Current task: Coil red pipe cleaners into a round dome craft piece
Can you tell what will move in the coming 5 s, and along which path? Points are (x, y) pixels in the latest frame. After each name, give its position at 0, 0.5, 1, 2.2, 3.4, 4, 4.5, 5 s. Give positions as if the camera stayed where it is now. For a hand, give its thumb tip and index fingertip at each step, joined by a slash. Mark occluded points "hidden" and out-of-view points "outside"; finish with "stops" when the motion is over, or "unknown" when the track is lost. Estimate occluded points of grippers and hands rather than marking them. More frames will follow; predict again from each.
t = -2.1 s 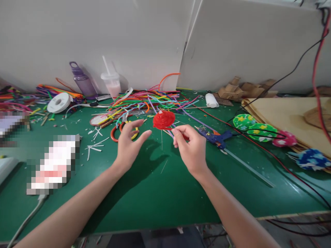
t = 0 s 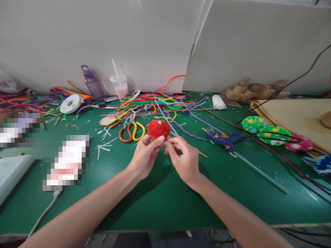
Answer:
red coiled pipe cleaner dome: (159, 129) (154, 125) (148, 122) (162, 122) (163, 128) (163, 129) (161, 128) (158, 125)
left hand: (163, 136)/(162, 135) (155, 131)/(153, 131) (149, 127)/(148, 127) (143, 121)/(156, 123) (168, 141)/(163, 132) (167, 142)/(162, 134) (165, 137)/(160, 132) (162, 135)/(158, 133)
right hand: (168, 143)/(165, 145) (168, 142)/(168, 148) (161, 147)/(163, 156) (175, 136)/(176, 142) (163, 151)/(162, 162) (162, 152)/(160, 161) (163, 150)/(161, 159) (168, 144)/(167, 151)

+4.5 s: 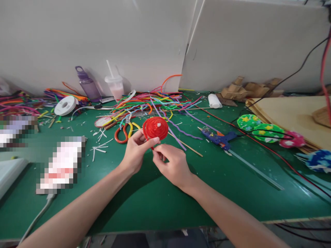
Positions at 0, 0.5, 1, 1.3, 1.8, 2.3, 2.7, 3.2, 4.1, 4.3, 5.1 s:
red coiled pipe cleaner dome: (156, 129) (152, 126) (157, 127) (163, 127) (161, 131) (160, 133) (157, 129) (156, 128) stops
left hand: (159, 138)/(155, 133) (156, 135)/(153, 133) (151, 129)/(153, 133) (149, 128)/(149, 142) (153, 136)/(149, 143) (159, 136)/(159, 141) (156, 133)/(157, 135) (157, 134)/(156, 137) (155, 134)/(155, 134) (156, 135)/(157, 136) (153, 134)/(152, 136)
right hand: (157, 151)/(156, 160) (162, 145)/(161, 151) (165, 143)/(164, 149) (169, 140)/(167, 145) (164, 145)/(162, 151) (161, 149)/(160, 153) (163, 143)/(160, 148) (152, 146)/(152, 147) (150, 148)/(152, 147) (153, 148)/(153, 149) (160, 141)/(159, 145)

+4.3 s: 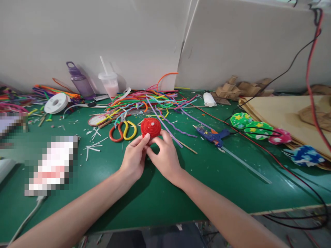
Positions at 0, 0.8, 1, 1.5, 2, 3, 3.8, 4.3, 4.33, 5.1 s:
left hand: (151, 134)/(152, 134) (148, 132)/(147, 135) (153, 135)/(150, 134) (152, 134)/(149, 135) (154, 137)/(150, 134) (156, 138)/(151, 136) (161, 142)/(153, 138) (158, 140)/(153, 138) stops
right hand: (148, 146)/(148, 147) (155, 139)/(153, 144) (156, 139)/(154, 143) (153, 138)/(155, 142) (154, 138)/(154, 142) (158, 136)/(156, 138) (161, 139)/(160, 144) (158, 139)/(160, 143) (158, 139)/(160, 143) (158, 137)/(157, 140)

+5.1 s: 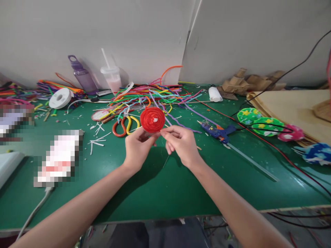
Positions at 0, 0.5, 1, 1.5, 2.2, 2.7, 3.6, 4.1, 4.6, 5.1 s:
red coiled pipe cleaner dome: (153, 120) (157, 122) (157, 122) (157, 122) (158, 123) (157, 121) (162, 121) (158, 119) (165, 127) (165, 128)
left hand: (160, 134)/(157, 130) (164, 139)/(162, 133) (164, 139)/(162, 135) (165, 138)/(162, 132) (167, 139)/(162, 134) (165, 137)/(160, 133) (165, 139)/(153, 136) (155, 129)/(157, 127) (160, 135)/(163, 134) (160, 134)/(162, 133)
right hand: (161, 132)/(160, 135) (161, 135)/(165, 136) (159, 135)/(164, 137) (160, 133)/(162, 136) (163, 135)/(164, 136) (161, 133)/(163, 135) (161, 133)/(165, 139) (161, 131)/(160, 131) (182, 121)/(171, 116) (180, 123)/(169, 119)

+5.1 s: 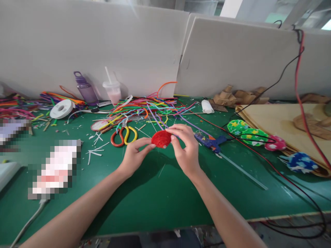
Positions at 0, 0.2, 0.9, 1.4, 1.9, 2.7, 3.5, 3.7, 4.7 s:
left hand: (156, 145)/(158, 144) (154, 142)/(155, 142) (153, 139)/(155, 138) (153, 140)/(156, 137) (153, 143)/(157, 141) (146, 135)/(146, 138) (151, 138)/(151, 141) (150, 137)/(149, 140) (149, 138)/(149, 139)
right hand: (174, 135)/(165, 131) (178, 132)/(173, 124) (169, 138)/(162, 129) (169, 134)/(165, 133) stops

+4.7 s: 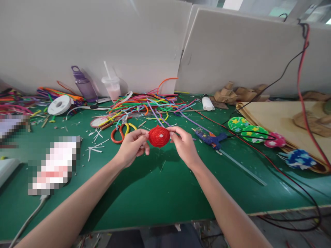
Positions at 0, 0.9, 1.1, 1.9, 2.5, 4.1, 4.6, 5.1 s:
red coiled pipe cleaner dome: (159, 136) (158, 134) (158, 133) (141, 117) (152, 125) (148, 129) stops
left hand: (150, 135)/(149, 136) (151, 135)/(152, 134) (150, 134)/(151, 133) (141, 128)/(135, 127) (148, 132)/(144, 133) unknown
right hand: (172, 132)/(166, 130) (166, 136)/(167, 138) (167, 135)/(168, 137) (180, 126)/(182, 122) (159, 135)/(157, 135) (167, 115)/(169, 125) (151, 103)/(154, 109) (156, 111)/(156, 117)

